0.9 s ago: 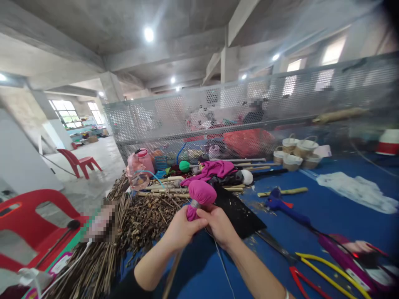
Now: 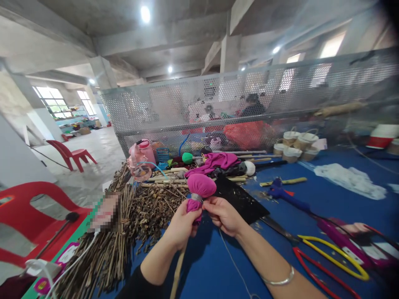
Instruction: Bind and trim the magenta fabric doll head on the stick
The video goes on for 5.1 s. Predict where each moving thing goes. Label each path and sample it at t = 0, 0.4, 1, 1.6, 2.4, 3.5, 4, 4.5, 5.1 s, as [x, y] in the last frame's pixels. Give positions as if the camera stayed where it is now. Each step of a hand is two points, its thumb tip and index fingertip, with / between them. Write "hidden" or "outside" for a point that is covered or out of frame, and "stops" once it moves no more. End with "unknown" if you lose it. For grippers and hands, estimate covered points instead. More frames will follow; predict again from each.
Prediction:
magenta fabric doll head on a stick: [199, 189] [206, 199] [206, 194] [193, 196] [198, 193] [202, 198] [193, 195] [192, 195] [198, 198]
thin grey string: [232, 258] [235, 266] [240, 268] [235, 269] [234, 270] [235, 272] [236, 272] [234, 269] [230, 273]
left hand: [203, 209]/[197, 207] [194, 221]/[201, 227] [217, 215]/[210, 222] [200, 230]/[190, 224] [203, 216]/[198, 220] [200, 211]/[198, 213] [185, 208]/[186, 216] [184, 206]/[185, 217] [185, 206]/[190, 241]
right hand: [203, 202]/[205, 207] [205, 215]/[206, 212] [203, 208]/[204, 208] [200, 214]/[204, 215] [200, 212]/[197, 209] [195, 222]/[197, 218] [199, 207]/[202, 210] [202, 205]/[204, 209] [201, 220]/[197, 215]

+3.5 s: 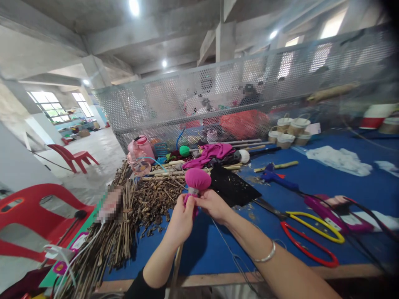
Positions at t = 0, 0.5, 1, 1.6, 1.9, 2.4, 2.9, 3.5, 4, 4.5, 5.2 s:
magenta fabric doll head on a stick: [196, 184] [189, 183] [188, 182] [193, 184] [195, 187] [190, 186] [189, 187] [192, 191] [196, 187] [200, 181] [205, 174]
left hand: [195, 195]/[195, 198] [182, 194]/[184, 202] [180, 192]/[182, 202] [182, 192]/[186, 221] [185, 195]/[193, 216] [187, 202]/[193, 208] [201, 209]/[191, 214] [191, 224]/[189, 222] [195, 214]/[186, 201] unknown
right hand: [190, 203]/[193, 202] [195, 193]/[198, 195] [197, 191]/[199, 194] [195, 202]/[193, 200] [195, 207]/[191, 205] [190, 205]/[189, 203] [189, 207]/[195, 209] [194, 211]/[193, 205] [189, 205]/[191, 203] [193, 204]/[199, 207] [198, 193]/[197, 192]

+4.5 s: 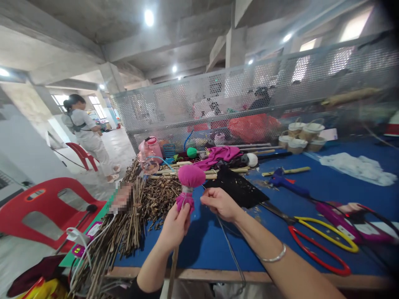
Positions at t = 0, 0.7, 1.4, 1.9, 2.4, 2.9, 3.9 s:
magenta fabric doll head on a stick: [207, 180] [212, 173] [190, 187] [191, 188] [195, 193] [192, 189] [197, 192]
thin grey string: [228, 243] [229, 242] [229, 245] [223, 249] [223, 252] [221, 249] [218, 250]
right hand: [199, 200]/[205, 204] [205, 191]/[203, 190] [195, 203]/[198, 206] [196, 203]/[200, 204] [196, 210]/[197, 208] [193, 204]/[195, 206] [193, 206]/[195, 203]

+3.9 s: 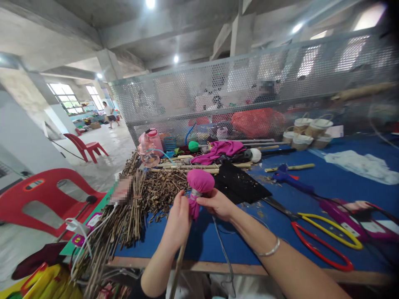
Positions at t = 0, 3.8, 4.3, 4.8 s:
magenta fabric doll head on a stick: [199, 185] hidden hidden [184, 197]
thin grey string: [221, 243] [218, 189] [241, 151] hidden
right hand: [196, 199]/[197, 197] [194, 137]/[194, 142] [234, 64]/[226, 74] unknown

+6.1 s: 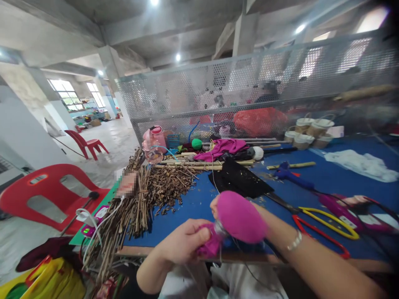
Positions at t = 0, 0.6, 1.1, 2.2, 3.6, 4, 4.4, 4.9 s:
magenta fabric doll head on a stick: [234, 220] [198, 190] [195, 189] [227, 225] [197, 194] [236, 235] [199, 192] [197, 192]
thin grey string: [243, 262] [208, 212] [212, 216] [213, 184] [208, 218] [211, 199] [214, 183] [205, 222]
left hand: [211, 226]/[214, 242] [194, 209]/[196, 205] [193, 208]/[194, 205] [208, 236]/[212, 253] [188, 212]/[188, 224] [211, 240]/[212, 259] [194, 209]/[195, 216] [191, 208]/[189, 222]
right hand: [206, 201]/[219, 207] [216, 218]/[212, 226] [219, 217]/[236, 238] [205, 210]/[215, 210] [216, 221]/[212, 229] unknown

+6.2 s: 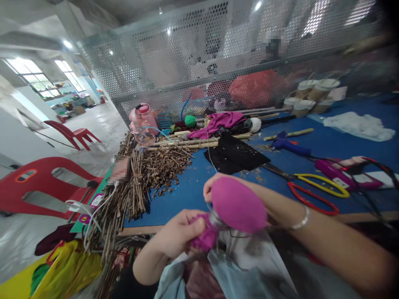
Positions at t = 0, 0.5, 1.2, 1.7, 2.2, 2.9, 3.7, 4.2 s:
magenta fabric doll head on a stick: [232, 208] [190, 172] [192, 173] [192, 176] [247, 227] [211, 183] [205, 181] [210, 185]
thin grey string: [203, 191] [200, 191] [210, 202] [207, 200] [209, 202] [211, 205] [212, 202] [246, 193]
left hand: [205, 217]/[212, 234] [185, 190]/[186, 185] [182, 194]/[186, 203] [181, 197]/[184, 211] [215, 229]/[225, 243] [202, 206]/[200, 189] [197, 198]/[196, 208] [194, 200]/[207, 220]

